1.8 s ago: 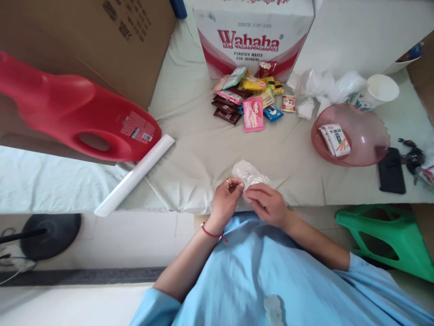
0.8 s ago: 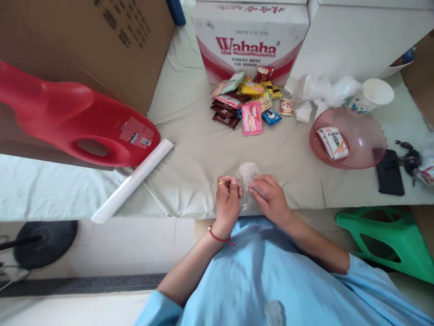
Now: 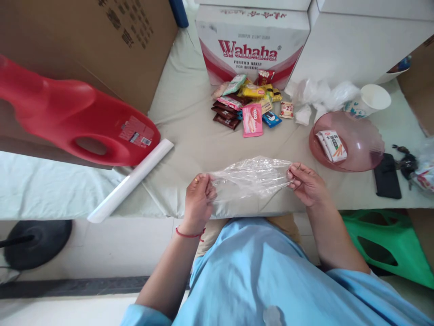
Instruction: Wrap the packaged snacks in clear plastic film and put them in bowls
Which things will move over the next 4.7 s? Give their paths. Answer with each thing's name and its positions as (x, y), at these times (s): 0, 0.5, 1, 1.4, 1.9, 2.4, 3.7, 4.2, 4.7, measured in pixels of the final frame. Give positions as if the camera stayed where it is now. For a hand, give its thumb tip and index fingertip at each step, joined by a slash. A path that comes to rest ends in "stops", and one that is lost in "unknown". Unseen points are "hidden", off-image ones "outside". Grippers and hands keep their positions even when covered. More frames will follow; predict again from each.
clear plastic film sheet: (251, 177) (258, 184) (251, 181) (246, 186) (233, 170) (236, 166) (241, 180) (242, 174) (247, 173)
left hand: (210, 172)/(211, 182) (238, 187)/(243, 184) (227, 175)/(223, 181) (229, 174)/(225, 180) (196, 162)/(200, 166) (203, 173)/(205, 157) (209, 196)/(223, 195) (226, 183)/(215, 192) (224, 190)/(212, 190)
right hand: (290, 167)/(291, 171) (288, 169)/(289, 171) (299, 163)/(296, 160) (261, 184)/(255, 183) (269, 188)/(261, 189) (264, 195)/(256, 196) (263, 144)/(271, 146) (268, 161)/(267, 150) (289, 149)/(292, 151)

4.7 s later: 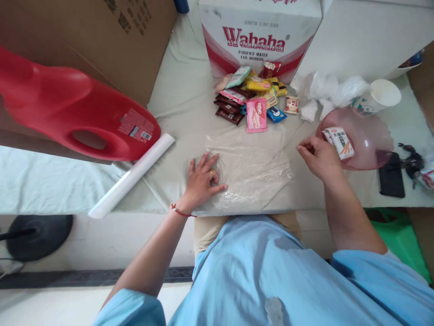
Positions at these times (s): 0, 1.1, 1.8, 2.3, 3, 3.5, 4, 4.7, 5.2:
clear plastic film sheet: (250, 170) (253, 169) (256, 171) (256, 173) (257, 174) (253, 174) (255, 172) (249, 180) (253, 182)
pink wafer packet: (256, 115) (256, 115) (256, 115) (256, 115) (256, 115) (256, 116) (249, 137) (247, 157) (251, 169)
left hand: (227, 186)/(215, 186) (235, 162)/(237, 147) (238, 164)/(235, 147) (238, 166)/(235, 148) (236, 163)/(234, 148) (239, 166)/(236, 147) (239, 166)/(236, 148) (231, 162)/(235, 146) (232, 161)/(234, 147)
right hand: (294, 146)/(297, 148) (278, 197)/(270, 187) (301, 182)/(304, 182) (297, 176)/(301, 178) (225, 228)/(227, 228) (259, 119)/(267, 112) (257, 140)/(251, 136) (253, 167)/(245, 152) (255, 176)/(247, 165)

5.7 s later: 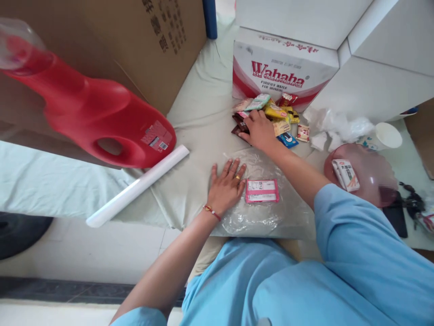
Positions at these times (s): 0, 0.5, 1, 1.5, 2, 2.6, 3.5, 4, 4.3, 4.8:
clear plastic film sheet: (259, 199) (259, 199) (259, 201) (259, 204) (258, 205) (257, 202) (260, 185) (253, 178) (259, 177) (259, 183)
pink wafer packet: (244, 115) (252, 113) (260, 189) (257, 191) (256, 191) (256, 187) (261, 184) stops
left hand: (244, 181)/(246, 166) (245, 181)/(246, 166) (243, 181)/(246, 166) (243, 181)/(246, 166) (241, 181)/(245, 166) (241, 179)/(244, 165) (228, 205)/(231, 206) (204, 179)/(206, 176) (249, 186)/(256, 177) (249, 171)/(248, 174)
right hand: (237, 133)/(243, 121) (262, 117)/(260, 118) (278, 201)/(269, 193) (258, 201)/(250, 182) (260, 198)/(250, 181) (256, 197)/(247, 176) (290, 206)/(285, 206) (280, 177)/(282, 182) (281, 167)/(279, 171) (261, 180)/(257, 178)

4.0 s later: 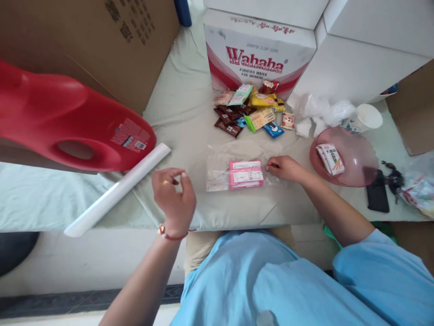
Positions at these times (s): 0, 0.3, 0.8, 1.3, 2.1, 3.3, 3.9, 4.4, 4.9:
clear plastic film sheet: (241, 170) (244, 168) (246, 175) (242, 170) (245, 170) (246, 182) (257, 178) (250, 179) (248, 181)
pink wafer packet: (245, 174) (245, 174) (246, 177) (247, 178) (247, 177) (243, 183) (244, 178) stops
left hand: (186, 176)/(187, 172) (235, 179)/(241, 169) (234, 164)/(235, 167) (245, 187)/(253, 179) (247, 185)/(253, 179) (225, 182)/(216, 180) (242, 188)/(246, 185) (249, 199)/(247, 180) (249, 198)/(249, 180)
right hand: (267, 167)/(270, 172) (266, 157)/(266, 161) (248, 172)/(244, 170) (248, 169)/(245, 171) (248, 151)/(247, 150) (246, 194)/(236, 191) (246, 203)/(239, 200) (266, 173)/(269, 169) (257, 171)/(259, 173)

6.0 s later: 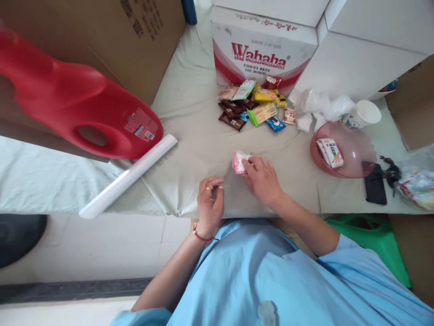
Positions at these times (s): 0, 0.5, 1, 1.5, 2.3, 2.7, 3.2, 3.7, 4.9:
clear plastic film sheet: (241, 163) (248, 180) (301, 162) (338, 149) (343, 151) stops
pink wafer packet: hidden (248, 180) (301, 162) (338, 149) (343, 151) stops
clear plastic film sheet: (304, 122) (304, 122) (304, 122) (304, 122) (282, 152) (266, 172) (258, 175) (264, 185) (257, 190)
left hand: (221, 185)/(223, 181) (250, 181)/(245, 175) (216, 184)/(213, 178) (221, 197)/(228, 189) (221, 196)/(229, 190) (252, 185)/(250, 188) (246, 181)/(243, 186) (256, 187)/(255, 182) (244, 175)/(245, 178)
right hand: (245, 171)/(240, 162) (254, 178)/(249, 169) unknown

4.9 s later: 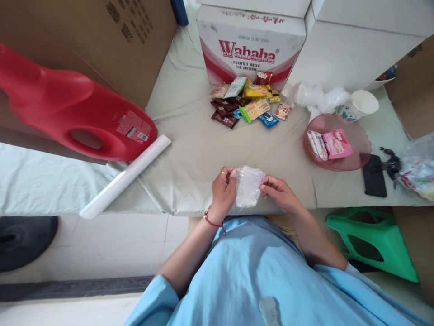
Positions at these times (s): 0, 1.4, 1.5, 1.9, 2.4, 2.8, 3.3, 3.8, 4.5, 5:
clear plastic film sheet: (248, 186) (241, 183) (240, 182) (245, 185) (249, 188) (254, 187) (247, 192) (242, 190) (243, 187) (244, 191)
left hand: (236, 172)/(238, 175) (233, 175)/(229, 191) (232, 176)/(228, 191) (235, 178)/(238, 189) (235, 180)/(238, 191) (243, 182)/(249, 177) (240, 186)/(246, 182) (226, 181)/(232, 180) (233, 183)/(239, 177) (229, 190)/(239, 184)
right hand: (259, 186)/(261, 189) (255, 173)/(257, 174) (254, 174)/(257, 178) (263, 175)/(266, 181) (268, 175)/(272, 179) (264, 176)/(267, 180) (256, 173)/(259, 176) (258, 172)/(261, 175) stops

